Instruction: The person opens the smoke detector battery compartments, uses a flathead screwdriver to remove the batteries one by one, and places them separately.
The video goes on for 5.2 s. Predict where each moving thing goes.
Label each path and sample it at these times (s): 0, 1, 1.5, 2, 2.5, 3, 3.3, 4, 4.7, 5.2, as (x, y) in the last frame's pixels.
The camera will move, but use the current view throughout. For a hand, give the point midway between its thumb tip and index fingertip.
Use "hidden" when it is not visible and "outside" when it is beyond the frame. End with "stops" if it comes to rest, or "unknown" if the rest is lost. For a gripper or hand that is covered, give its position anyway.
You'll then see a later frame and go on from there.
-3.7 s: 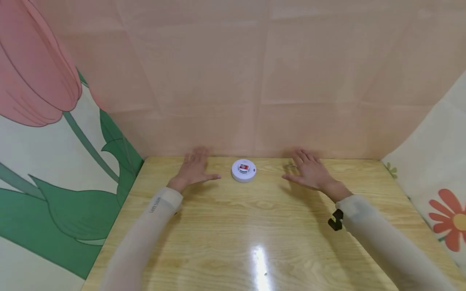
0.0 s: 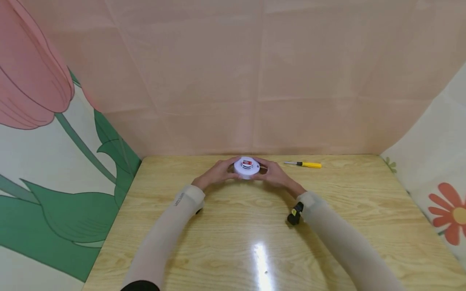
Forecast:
round white smoke detector: (247, 167) (251, 168) (255, 168) (257, 169) (257, 170) (255, 169) (254, 168) (256, 172) (258, 175) (257, 176)
left hand: (250, 167) (255, 167) (259, 168) (258, 169) (259, 169) (259, 170) (260, 170) (262, 174) stops
right hand: (259, 167) (265, 170) (269, 170) (271, 167) (271, 167) (271, 166) (270, 169) (270, 175) (270, 178) (270, 179)

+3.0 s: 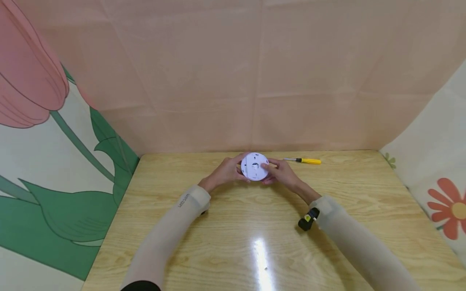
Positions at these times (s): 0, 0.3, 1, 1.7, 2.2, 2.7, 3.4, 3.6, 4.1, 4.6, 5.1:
right hand: (271, 163) (269, 166) (270, 172) (270, 175) (269, 176) (269, 171) stops

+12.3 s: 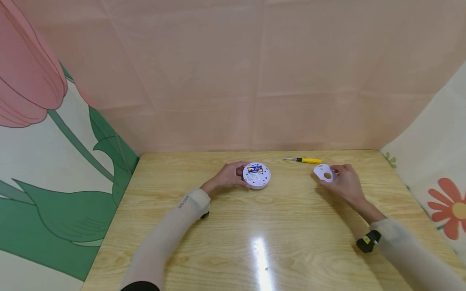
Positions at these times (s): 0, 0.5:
white plastic mounting plate cover: (324, 173) (334, 175)
right hand: (335, 176) (345, 179)

